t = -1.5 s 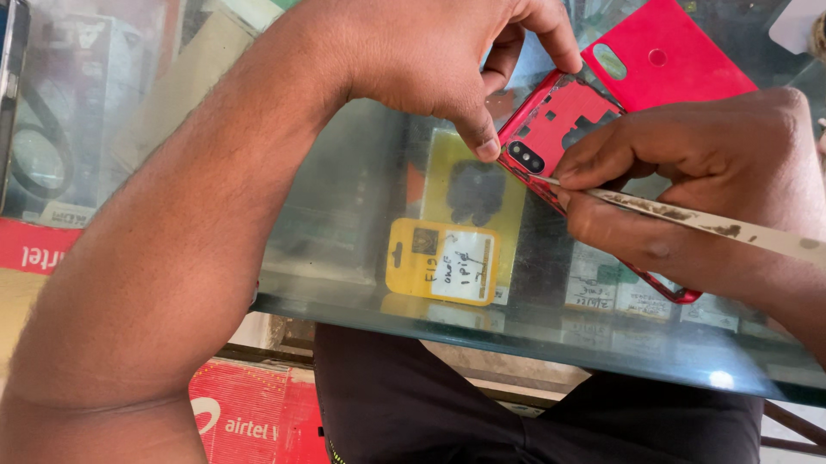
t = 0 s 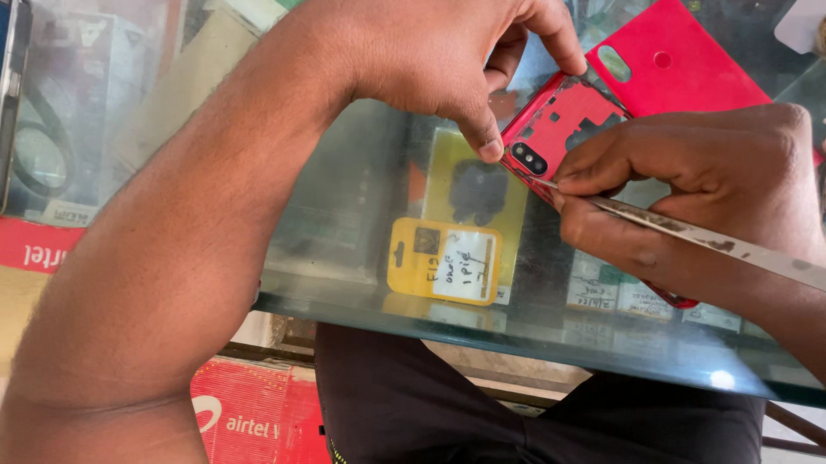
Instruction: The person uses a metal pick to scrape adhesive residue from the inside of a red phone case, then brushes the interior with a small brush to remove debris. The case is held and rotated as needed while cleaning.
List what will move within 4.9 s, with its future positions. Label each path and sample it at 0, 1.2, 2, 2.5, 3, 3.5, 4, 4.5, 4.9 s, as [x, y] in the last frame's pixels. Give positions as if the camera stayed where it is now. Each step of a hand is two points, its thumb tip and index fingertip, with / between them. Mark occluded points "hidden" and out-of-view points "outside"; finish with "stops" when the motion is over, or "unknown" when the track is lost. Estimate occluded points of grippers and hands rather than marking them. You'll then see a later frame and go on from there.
long metal pick: [690, 233] [685, 253] [727, 58] [748, 170] [693, 238] [686, 269] [677, 294] [670, 293] [658, 279]
left hand: [487, 170]/[571, 74] [489, 172]/[574, 75] [475, 167]/[566, 75] [479, 170]/[566, 76] [488, 173]/[570, 78] [486, 171]/[569, 76] [487, 169]/[569, 75] [471, 171]/[564, 73] [470, 171]/[564, 77]
right hand: [573, 203]/[581, 185] [567, 208]/[577, 197] [767, 94]/[773, 93] [633, 144]/[654, 129] [576, 196]/[597, 181] [558, 207]/[584, 196] [555, 224]/[590, 209] [542, 218]/[571, 203] [541, 218]/[563, 197]

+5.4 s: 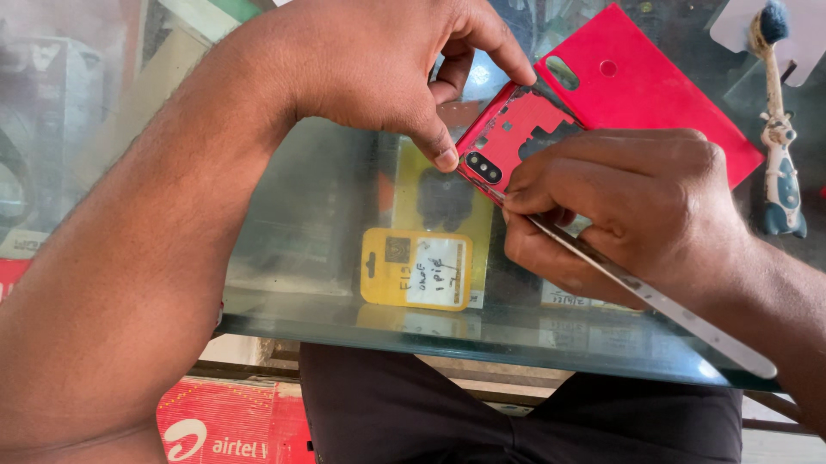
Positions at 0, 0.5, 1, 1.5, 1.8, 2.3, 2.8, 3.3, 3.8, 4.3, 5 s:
red phone case frame: [574, 196] [575, 196] [575, 194] [574, 195] [575, 195] [576, 195] [583, 193] [590, 190] stops
long metal pick: [629, 281] [628, 274] [649, 267] [655, 260] [657, 255] [660, 252] [655, 235] [645, 228] [645, 213] [650, 210] [644, 173]
left hand: [439, 176]/[521, 81] [440, 177]/[516, 79] [440, 176]/[518, 84] [440, 177]/[527, 84] [437, 174]/[523, 85] [440, 175]/[521, 82] [441, 174]/[523, 82] [450, 170]/[534, 83] [453, 162]/[547, 75] [453, 172]/[539, 81] [451, 173]/[533, 81]
right hand: [509, 216]/[528, 198] [516, 216]/[524, 201] [520, 208]/[521, 197] [526, 208]/[529, 187] [538, 209]/[533, 186] [539, 211]/[546, 193] [546, 204]/[558, 183] [516, 197]/[521, 175] [537, 202]/[548, 181] [546, 190]/[544, 161] [548, 158]/[552, 150]

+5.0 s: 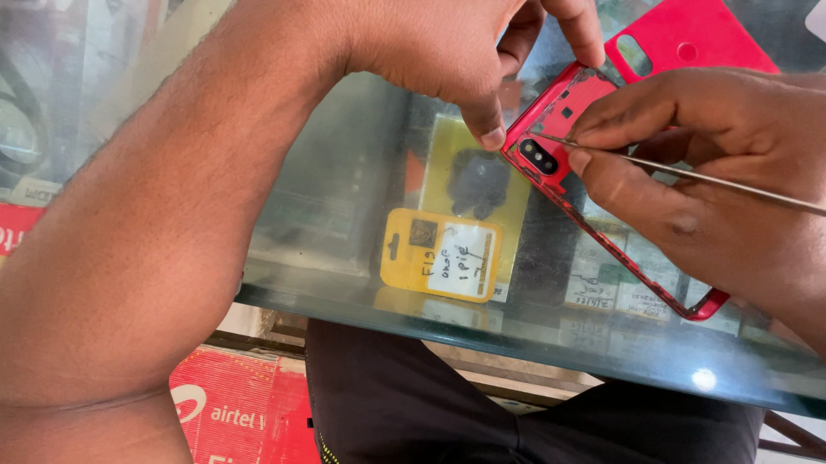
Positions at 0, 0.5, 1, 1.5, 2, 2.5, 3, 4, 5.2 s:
red phone case frame: [632, 191] [629, 193] [631, 194] [622, 196] [621, 196] [622, 197] [625, 196] [619, 197] [618, 199]
long metal pick: [697, 177] [697, 178] [711, 169] [691, 193] [712, 167] [714, 168] [713, 176] [704, 177] [701, 185]
right hand: [592, 152]/[596, 143] [589, 153]/[588, 141] [580, 142]/[585, 136] [589, 150]/[598, 140] [579, 136]/[596, 128] [603, 132]/[622, 131] [588, 136]/[603, 128] [596, 139]/[609, 136] [590, 142]/[606, 136]

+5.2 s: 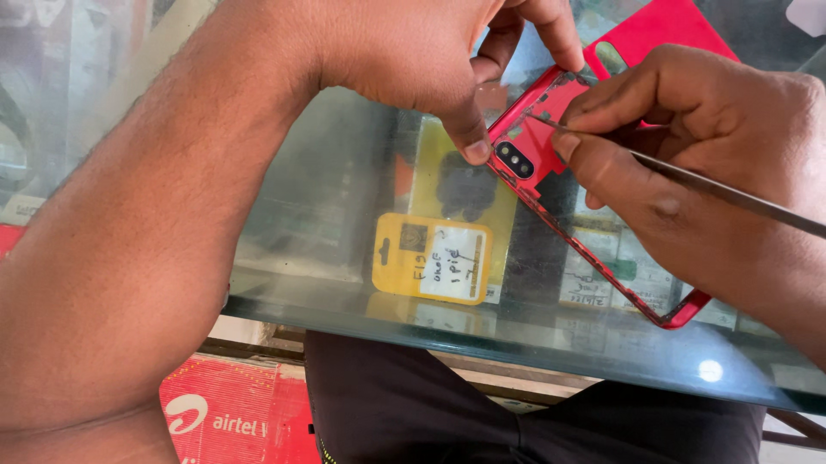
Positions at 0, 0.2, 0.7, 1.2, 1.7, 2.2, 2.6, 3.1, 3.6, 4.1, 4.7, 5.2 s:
long metal pick: [690, 179] [696, 178] [694, 177] [674, 195] [682, 181] [676, 196] [680, 188] [676, 198] [688, 192] [704, 171] [721, 125] [731, 130]
right hand: [578, 140]/[594, 132] [580, 130]/[601, 129] [567, 138]/[585, 129] [569, 150]/[579, 138] [568, 152]/[581, 141] [563, 168]/[567, 151] [563, 144]/[579, 129] [569, 171]/[578, 157] [576, 156]/[590, 141] [581, 125]/[594, 117] [617, 109]/[628, 104] [609, 110]/[623, 109]

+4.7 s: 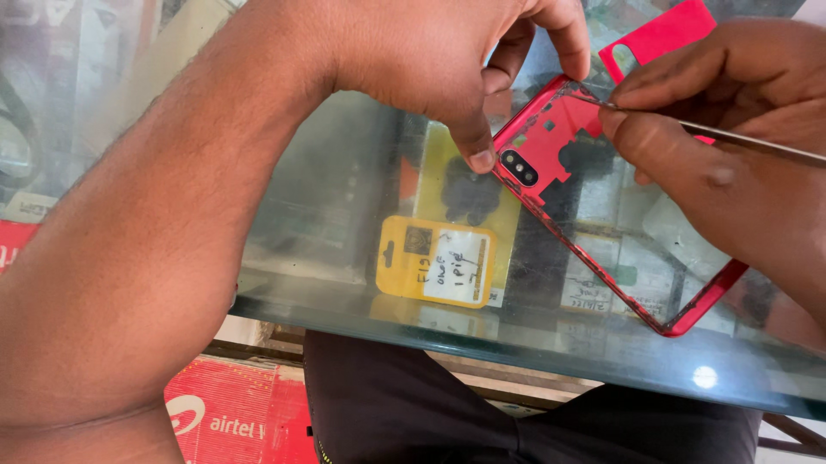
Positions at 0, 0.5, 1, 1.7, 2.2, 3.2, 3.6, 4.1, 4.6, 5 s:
long metal pick: [723, 134] [733, 139] [710, 144] [691, 218] [661, 216] [685, 212] [686, 208] [671, 208] [668, 192] [695, 204]
left hand: [472, 169]/[564, 72] [468, 170]/[561, 70] [472, 164]/[563, 72] [473, 171]/[567, 92] [472, 169]/[559, 85] [478, 158]/[554, 76] [469, 167]/[555, 78] [469, 171]/[556, 80] [472, 167]/[549, 78] [476, 169]/[550, 84]
right hand: [621, 116]/[632, 112] [612, 117]/[627, 116] [605, 121]/[624, 120] [592, 159]/[603, 127] [583, 141]/[603, 120] [586, 145]/[610, 129] [591, 140]/[613, 123] [576, 128]/[598, 111] [598, 127]/[613, 112] [599, 148]/[606, 129]

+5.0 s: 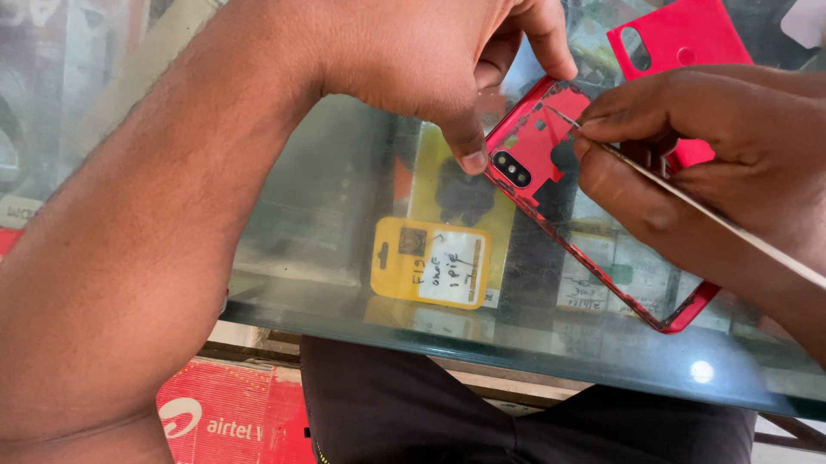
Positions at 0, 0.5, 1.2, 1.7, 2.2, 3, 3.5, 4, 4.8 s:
long metal pick: [690, 202] [682, 208] [696, 192] [703, 163] [699, 174] [699, 184] [715, 166] [709, 170] [704, 183]
left hand: [471, 168]/[544, 82] [469, 173]/[549, 74] [463, 170]/[545, 79] [459, 173]/[543, 81] [458, 163]/[544, 85] [455, 167]/[543, 87] stops
right hand: [594, 147]/[600, 128] [578, 140]/[590, 122] [590, 132]/[603, 122] [591, 115]/[608, 109] [592, 118]/[603, 106] [578, 118]/[590, 106] [582, 107]/[594, 98] [601, 118]/[618, 112] [581, 117]/[598, 106]

